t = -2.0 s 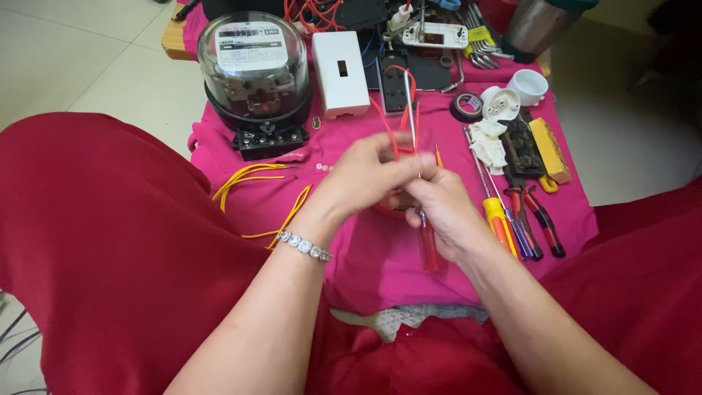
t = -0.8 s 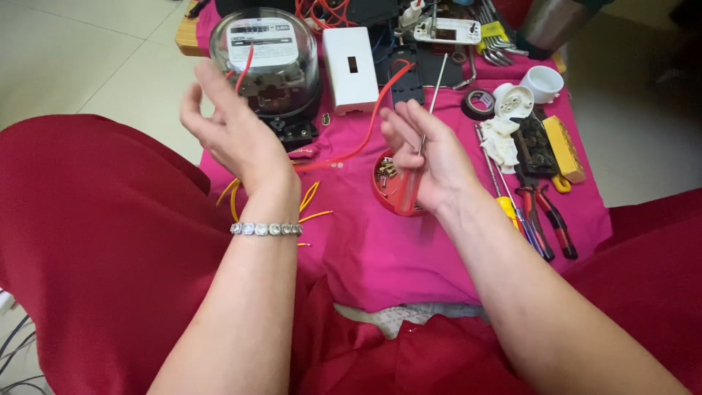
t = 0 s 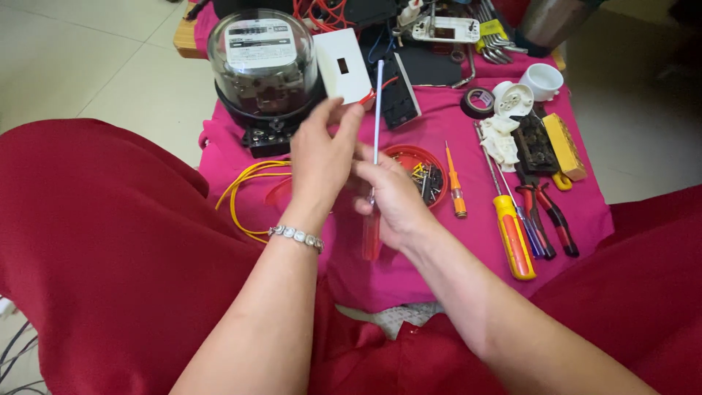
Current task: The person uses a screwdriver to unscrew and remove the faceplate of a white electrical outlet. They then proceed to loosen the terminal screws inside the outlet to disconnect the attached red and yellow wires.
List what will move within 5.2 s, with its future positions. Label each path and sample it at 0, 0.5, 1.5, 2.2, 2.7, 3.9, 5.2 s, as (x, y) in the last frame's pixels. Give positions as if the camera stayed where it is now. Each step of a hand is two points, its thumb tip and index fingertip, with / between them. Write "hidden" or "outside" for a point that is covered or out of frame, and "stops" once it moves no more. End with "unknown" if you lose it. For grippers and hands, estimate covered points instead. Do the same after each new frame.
long screwdriver with red handle: (375, 167) (446, 167) (462, 161) (442, 183) (453, 234) (434, 217) (431, 217)
white triple outlet with black base: (397, 93) (375, 122) (421, 145) (380, 130) (359, 120) (352, 122) (361, 133)
red wire: (281, 191) (332, 102) (324, 86) (343, 221) (340, 216) (345, 212) (347, 214)
left hand: (358, 110)/(343, 103) (353, 94)/(366, 83) (309, 86)/(287, 69) (382, 151)/(361, 113) (351, 121)/(334, 113) (358, 128)/(340, 110) (369, 145)/(359, 113)
right hand: (345, 164)/(338, 138) (421, 138)/(426, 139) (426, 144)/(421, 134) (423, 172)/(428, 149) (446, 246)/(444, 218) (450, 227)/(425, 199) (439, 247)/(427, 209)

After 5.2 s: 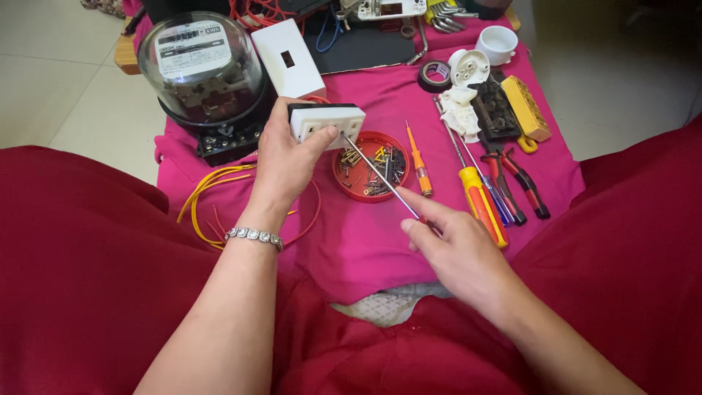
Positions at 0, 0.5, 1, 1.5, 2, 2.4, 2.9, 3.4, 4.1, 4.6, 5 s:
white triple outlet with black base: (327, 124) (326, 121) (326, 120) (326, 116) (322, 113) (319, 109) (318, 107) (321, 111) stops
right hand: (411, 228)/(398, 192) (425, 215)/(400, 184) (421, 220)/(400, 187) (421, 226)/(403, 180) (422, 207)/(399, 182) (420, 206)/(389, 183) (417, 212)/(402, 180) (417, 222)/(406, 176) (419, 207)/(401, 186) (420, 213)/(400, 189) (424, 224)/(409, 177)

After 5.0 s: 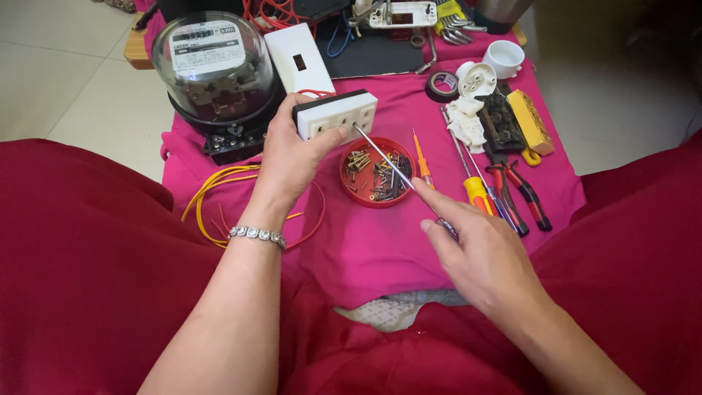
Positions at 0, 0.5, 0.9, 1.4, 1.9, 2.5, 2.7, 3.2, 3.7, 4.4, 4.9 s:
right hand: (432, 231)/(418, 183) (428, 225)/(415, 186) (455, 203)/(447, 217) (452, 206)/(410, 196) (434, 212)/(426, 180) (448, 212)/(425, 216) (426, 229)/(420, 188) (435, 221)/(418, 202) (438, 220)/(418, 203) (436, 220)/(433, 193) (442, 215)/(424, 213)

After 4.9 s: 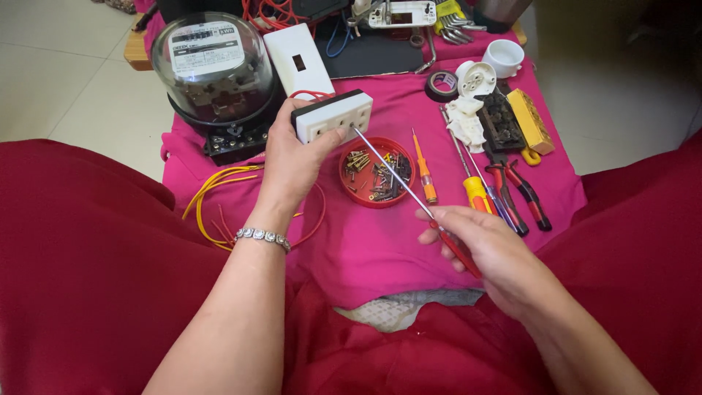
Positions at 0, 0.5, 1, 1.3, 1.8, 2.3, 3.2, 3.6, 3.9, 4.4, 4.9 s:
long screwdriver with red handle: (420, 204) (424, 201) (426, 204) (422, 210) (420, 201) (422, 195) (422, 201) (424, 203) (420, 201) (397, 170) (402, 180)
white triple outlet with black base: (332, 117) (332, 116) (337, 119) (343, 127) (335, 121) (339, 121) (341, 123) (339, 121) (343, 121) (351, 124) (334, 114)
left hand: (349, 134)/(325, 111) (349, 135)/(327, 111) (353, 137)/(331, 112) (357, 146)/(337, 122) (344, 143)/(326, 118) (347, 144)/(328, 118) (352, 146)/(333, 115) (349, 145)/(331, 114) (351, 148)/(335, 115) (356, 152)/(345, 118) (344, 136)/(326, 107)
right hand: (439, 215)/(422, 213) (436, 219)/(432, 205) (431, 222)/(429, 203) (429, 214)/(418, 221) (415, 206)/(410, 204) (409, 184)/(406, 189) (406, 194)/(407, 184) (410, 194)/(412, 187) (384, 161)/(391, 167) (363, 138)/(376, 142) (366, 158)/(374, 163)

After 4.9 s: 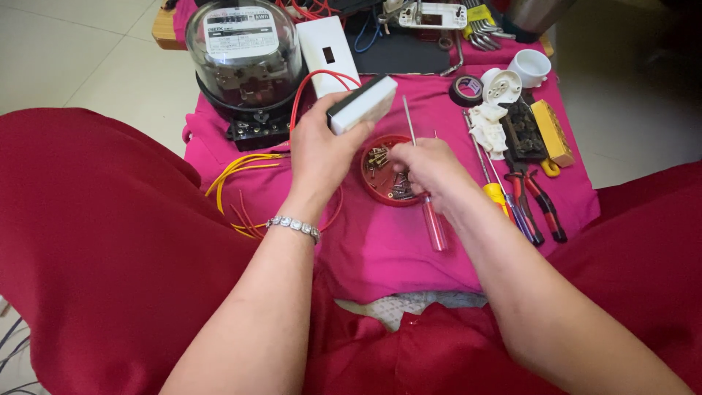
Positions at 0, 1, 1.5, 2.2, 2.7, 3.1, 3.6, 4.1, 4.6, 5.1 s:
long screwdriver with red handle: (422, 178) (461, 215) (431, 203) (425, 211) (427, 208) (428, 207) (421, 201) (424, 194) (422, 195) (421, 199)
white triple outlet with black base: (362, 105) (367, 102) (366, 97) (373, 107) (376, 114) (364, 103) (343, 93) (349, 98) (352, 101) (355, 104)
left hand: (371, 129)/(354, 97) (367, 114)/(353, 95) (345, 87)/(343, 89) (368, 101)/(361, 93) (376, 117)/(364, 102) (370, 111)/(344, 91) (349, 92)/(328, 89) (315, 85)/(331, 90) (324, 90)/(335, 89) (340, 96)/(343, 92)
right hand: (389, 153)/(395, 159) (454, 190)/(445, 175) (427, 198)/(416, 171) (419, 195)/(402, 176) (421, 203)/(402, 178) (414, 206)/(415, 177) (420, 233)/(414, 192) (438, 217)/(423, 187) (433, 208)/(413, 186) (440, 202)/(417, 196)

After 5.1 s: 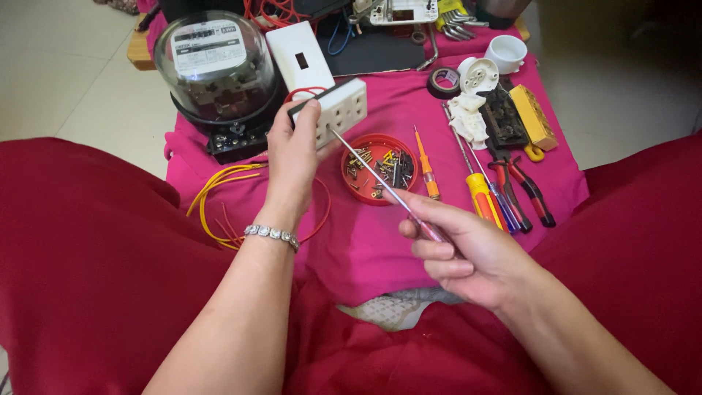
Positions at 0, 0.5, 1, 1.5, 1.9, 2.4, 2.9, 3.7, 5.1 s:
left hand: (311, 105)/(317, 100) (317, 111)/(321, 105) (339, 117)/(315, 103) (333, 129)/(318, 109) (335, 120)/(316, 101) (332, 123)/(315, 103) (331, 123)/(313, 103) (334, 123)/(317, 103) (309, 100)/(316, 98)
right hand: (418, 203)/(397, 198) (407, 214)/(393, 189) (419, 204)/(395, 198) (415, 226)/(404, 193) (424, 211)/(395, 194) (428, 212)/(396, 197) (422, 212)/(391, 202) (413, 226)/(404, 192) (408, 229)/(406, 192)

